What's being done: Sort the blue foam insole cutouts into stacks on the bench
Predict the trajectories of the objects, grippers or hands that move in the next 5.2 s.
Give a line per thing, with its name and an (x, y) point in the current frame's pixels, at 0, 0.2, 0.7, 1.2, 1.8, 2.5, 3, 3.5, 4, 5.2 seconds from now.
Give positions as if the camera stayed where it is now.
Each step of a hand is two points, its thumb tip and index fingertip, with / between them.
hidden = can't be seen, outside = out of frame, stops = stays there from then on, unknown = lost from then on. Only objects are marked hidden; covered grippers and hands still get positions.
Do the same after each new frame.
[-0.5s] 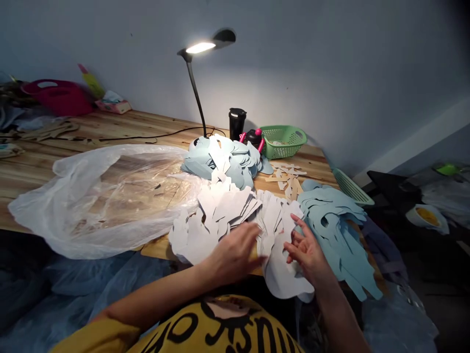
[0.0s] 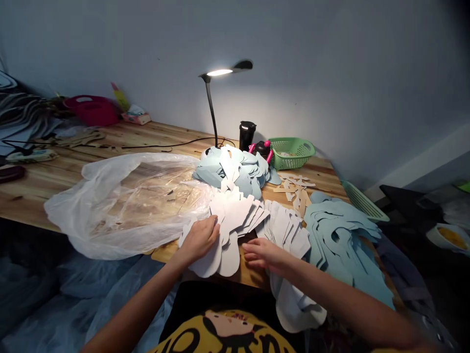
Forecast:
stack of white-backed blue foam cutouts: (226, 227) (222, 226) (218, 220) (195, 163) (208, 152) (213, 180) (219, 179) stops
white-backed blue foam cutout: hidden hidden hidden (216, 223) (222, 208) (163, 207) (178, 176) (245, 200) (285, 195) hidden
left hand: (219, 225)/(219, 223) (213, 229)/(217, 218) (206, 229)/(213, 214) (222, 188)/(224, 176) (216, 229)/(228, 213) (173, 218)/(168, 211) (199, 204)/(199, 194) (248, 215)/(247, 200) (268, 223)/(268, 211) (258, 254)/(289, 249)
right hand: (242, 242)/(243, 244) (224, 232)/(223, 236) (205, 228)/(211, 221) (232, 180)/(230, 157) (239, 159)/(230, 142) (222, 192)/(213, 180) (240, 179)/(238, 177) (251, 197)/(247, 189) (299, 214)/(293, 210) (321, 273)/(312, 263)

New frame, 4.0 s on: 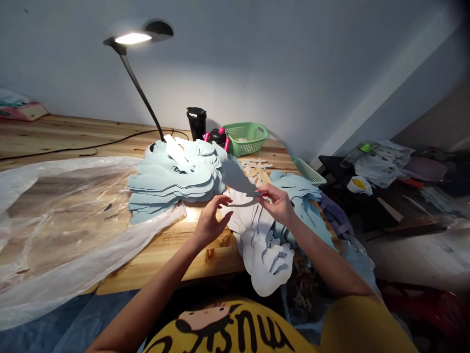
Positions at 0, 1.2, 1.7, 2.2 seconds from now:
stack of white-backed blue foam cutouts: (261, 240) (261, 240) (257, 237) (247, 168)
left hand: (232, 212)/(230, 201) (230, 244)/(257, 230) (255, 244)/(266, 246) (249, 199)/(242, 186)
right hand: (257, 196)/(252, 194) (284, 240)/(277, 235) (267, 236)/(260, 223) (323, 225)/(311, 221)

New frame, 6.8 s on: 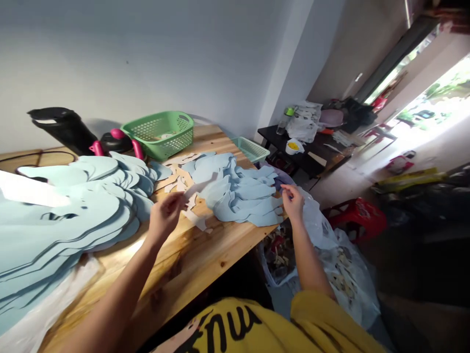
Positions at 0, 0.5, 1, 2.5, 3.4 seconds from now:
beige angular strip: (200, 186) (237, 209) (230, 212) (248, 210) (250, 211)
bunch of beige strips: (184, 186) (184, 186) (184, 186) (185, 197) (171, 248)
left hand: (186, 198)/(185, 195) (224, 220)/(224, 219) (248, 238)/(242, 244) (184, 162)/(181, 163) (171, 229)/(180, 222)
right hand: (285, 191)/(280, 186) (268, 207)/(264, 206) (233, 221)/(231, 210) (251, 215)/(252, 199) (249, 215)/(251, 197)

